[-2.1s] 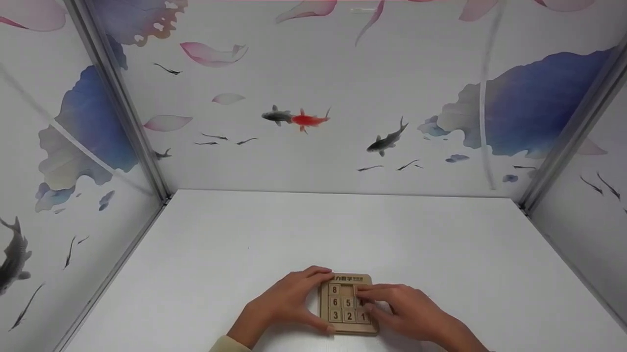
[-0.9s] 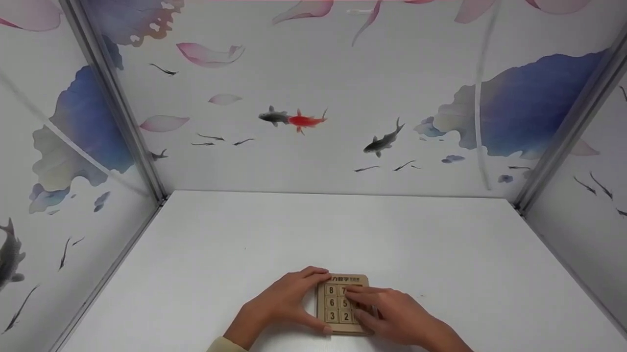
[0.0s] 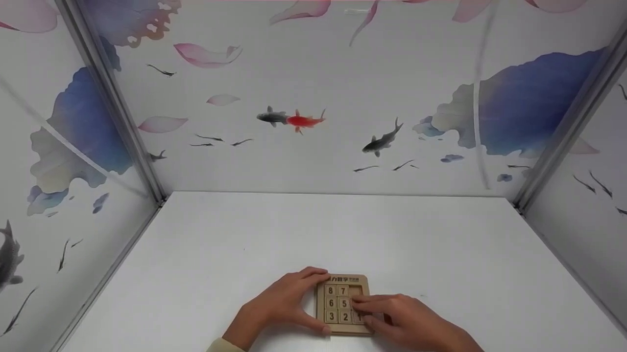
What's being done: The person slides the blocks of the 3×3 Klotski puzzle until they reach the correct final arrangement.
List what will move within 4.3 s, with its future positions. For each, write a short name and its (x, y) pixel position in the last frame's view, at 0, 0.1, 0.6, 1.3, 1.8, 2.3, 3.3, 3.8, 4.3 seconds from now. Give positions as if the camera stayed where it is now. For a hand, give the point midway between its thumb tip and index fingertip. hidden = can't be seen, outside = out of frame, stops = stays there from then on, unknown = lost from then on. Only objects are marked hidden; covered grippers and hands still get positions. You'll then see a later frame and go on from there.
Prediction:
wooden tile numbered 4: (357, 304) (357, 304) (357, 303) (356, 292) stops
wooden tile numbered 1: (359, 317) (359, 317) (359, 317) (359, 317) (359, 317) (359, 317) (357, 314) (357, 305) (357, 304)
right hand: (361, 313) (363, 315) (365, 313) (361, 299) (360, 300) (359, 315) (359, 323) stops

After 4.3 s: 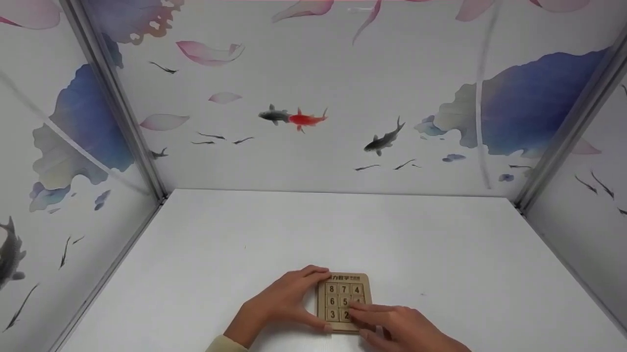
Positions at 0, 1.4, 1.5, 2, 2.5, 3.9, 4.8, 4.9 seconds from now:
wooden tile numbered 2: (346, 315) (359, 315) (359, 315) (358, 316) hidden hidden hidden hidden
wooden tile numbered 3: (332, 315) (332, 315) (332, 315) (332, 315) (332, 315) (333, 315) (346, 315) (346, 315)
right hand: (356, 321) (363, 324) (364, 324) (362, 324) (353, 322) (339, 329) (350, 326) (350, 326)

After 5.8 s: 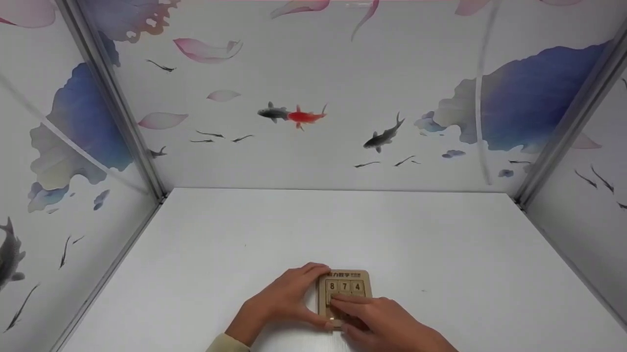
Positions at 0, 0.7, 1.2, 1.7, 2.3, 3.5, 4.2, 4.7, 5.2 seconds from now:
wooden tile numbered 6: (332, 299) (332, 311) stops
wooden tile numbered 8: (332, 286) (332, 286) (332, 286) (332, 286) (332, 286) (333, 299) stops
right hand: (340, 312) (339, 322) (340, 325) (338, 312) (340, 305) (343, 315) (346, 305) (348, 304) (343, 302)

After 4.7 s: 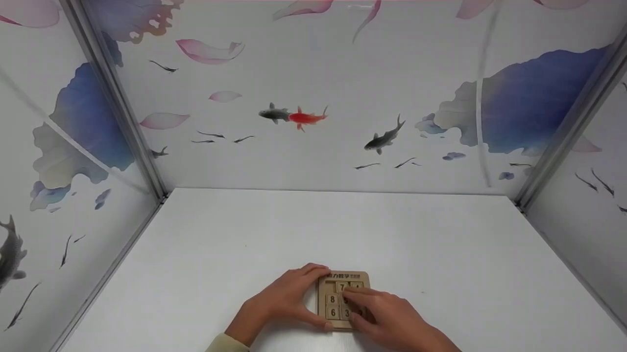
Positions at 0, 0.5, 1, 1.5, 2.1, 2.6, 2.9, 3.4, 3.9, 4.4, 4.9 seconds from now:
right hand: (347, 305) (342, 304) (340, 304) (342, 306) (354, 302) (364, 299) (362, 299) (353, 301) (353, 300) (363, 307) (364, 306)

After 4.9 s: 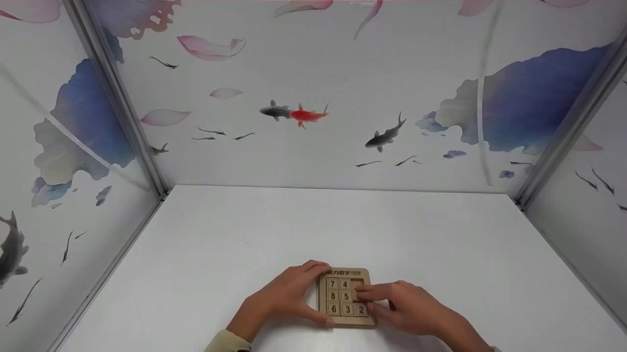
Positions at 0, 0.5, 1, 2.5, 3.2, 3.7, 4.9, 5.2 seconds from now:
wooden tile numbered 2: (361, 310) (361, 310) (361, 310) (360, 309) (359, 307) (358, 298) stops
right hand: (364, 302) (362, 299) (363, 295) (363, 312) (365, 319) (363, 313) (361, 312) (356, 317)

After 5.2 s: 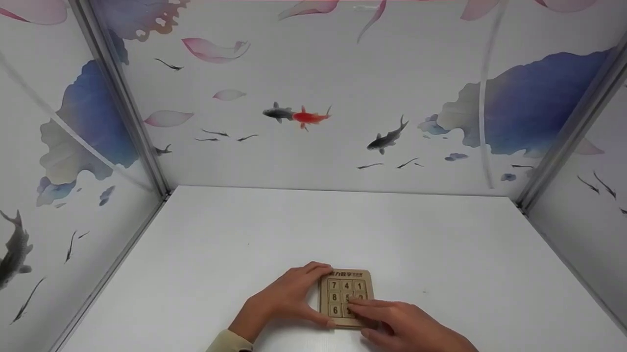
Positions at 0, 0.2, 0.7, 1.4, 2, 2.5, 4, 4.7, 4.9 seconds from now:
wooden tile numbered 3: (348, 311) (349, 311) (355, 311) (361, 311) (362, 311) hidden hidden hidden hidden
wooden tile numbered 6: (335, 310) (335, 310) (335, 310) (335, 310) (335, 310) (335, 310) (348, 311) stops

